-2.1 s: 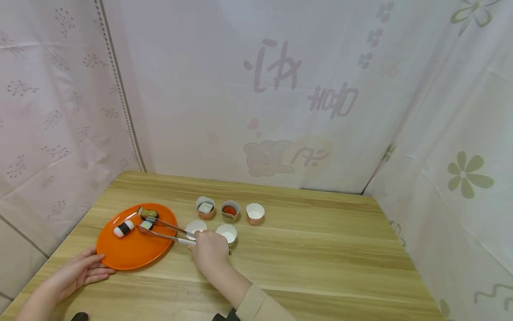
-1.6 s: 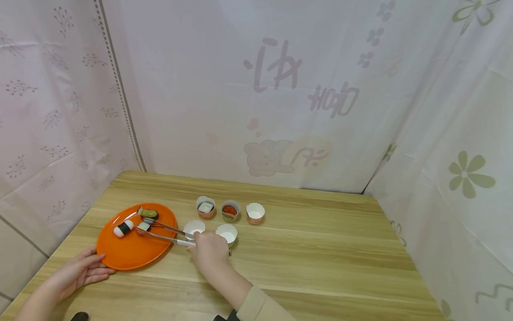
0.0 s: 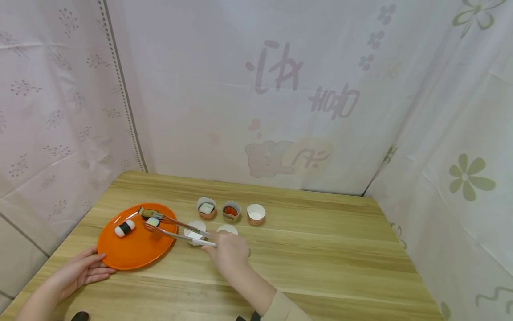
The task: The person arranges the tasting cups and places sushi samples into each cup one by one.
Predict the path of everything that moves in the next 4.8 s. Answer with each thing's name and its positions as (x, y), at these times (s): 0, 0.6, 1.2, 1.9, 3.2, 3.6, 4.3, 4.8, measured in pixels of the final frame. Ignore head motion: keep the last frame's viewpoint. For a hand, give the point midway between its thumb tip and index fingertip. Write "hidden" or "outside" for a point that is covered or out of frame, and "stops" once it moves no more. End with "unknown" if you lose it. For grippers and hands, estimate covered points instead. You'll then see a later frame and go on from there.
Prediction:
metal tongs with white handle: (182, 230) (192, 230) (202, 229) (214, 226) (235, 225) (246, 225) (259, 221) (268, 223)
sushi roll with pale green center: (152, 223) (161, 221) (171, 218) (184, 216) (207, 209) (219, 205) (233, 200) (243, 200)
right hand: (214, 241) (223, 242) (234, 240) (245, 240) (265, 241) (273, 240) (287, 238) (295, 240)

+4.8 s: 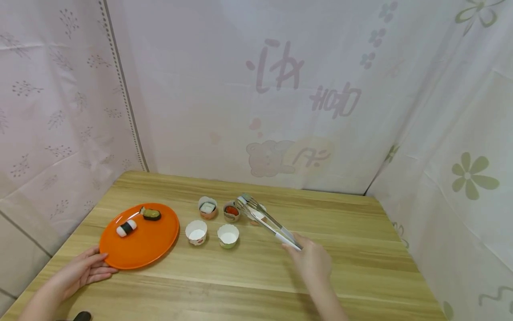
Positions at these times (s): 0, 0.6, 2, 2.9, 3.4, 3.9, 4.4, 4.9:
metal tongs with white handle: (269, 223) (278, 224) (284, 227) (284, 228) (282, 228) (278, 224) (274, 223) (268, 221)
sushi roll with pale green center: (244, 200) (253, 201) (258, 208) (255, 214) stops
right hand: (296, 240) (306, 241) (312, 244) (312, 245) (310, 244) (306, 243) (302, 241) (295, 238)

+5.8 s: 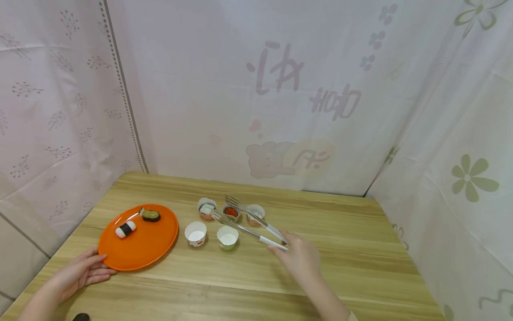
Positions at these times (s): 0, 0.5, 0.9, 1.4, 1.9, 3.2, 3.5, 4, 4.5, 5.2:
metal tongs with white handle: (252, 224) (243, 221) (235, 219) (222, 220) (213, 224) (192, 224) (188, 223) (183, 222) (181, 222) (178, 220)
right hand: (282, 240) (274, 235) (266, 234) (252, 234) (243, 237) (224, 235) (221, 235) (216, 231) (212, 229) (209, 228)

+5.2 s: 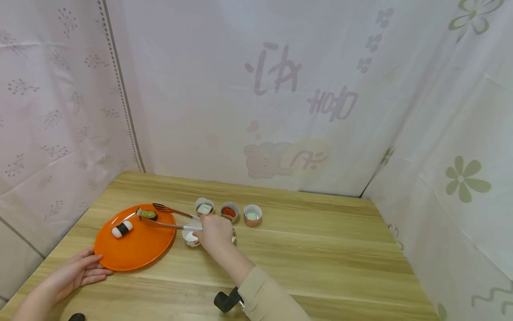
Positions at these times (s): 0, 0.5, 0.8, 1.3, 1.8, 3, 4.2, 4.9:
metal tongs with white handle: (176, 220) (174, 221) (174, 221) (173, 221) (174, 221) (176, 220) (184, 216) (190, 217)
gunkan sushi with yellow-green topping: (147, 215) (147, 215) (147, 215) (148, 214) (148, 214) (149, 214) (154, 208) (156, 208)
right hand: (206, 227) (205, 228) (205, 231) (204, 231) (205, 233) (208, 230) (217, 226) (223, 227)

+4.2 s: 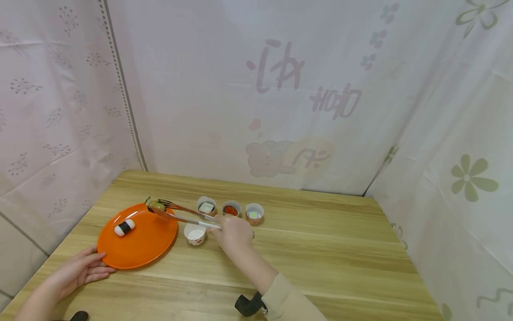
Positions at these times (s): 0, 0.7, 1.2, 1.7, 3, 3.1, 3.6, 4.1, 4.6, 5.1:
metal tongs with white handle: (186, 215) (191, 216) (200, 219) (208, 221) (228, 226) (229, 227) (230, 230) stops
gunkan sushi with yellow-green topping: (156, 207) (158, 206) (165, 208) (172, 209) (192, 215) (193, 216) (194, 221) (196, 225) stops
right hand: (219, 225) (225, 226) (234, 229) (242, 232) (261, 237) (262, 237) (264, 240) stops

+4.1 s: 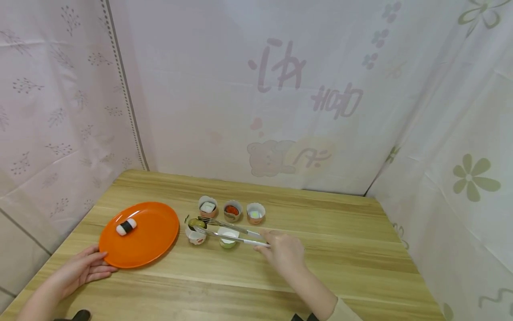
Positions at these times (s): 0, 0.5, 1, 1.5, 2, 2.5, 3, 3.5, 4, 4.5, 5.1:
metal tongs with white handle: (232, 233) (232, 233) (232, 233) (232, 233) (232, 234) (232, 234) (233, 233) (232, 233) (229, 233) (223, 232) (214, 228)
right hand: (266, 241) (265, 243) (264, 243) (264, 243) (264, 244) (265, 244) (265, 243) (264, 242) (261, 241) (256, 241) (248, 238)

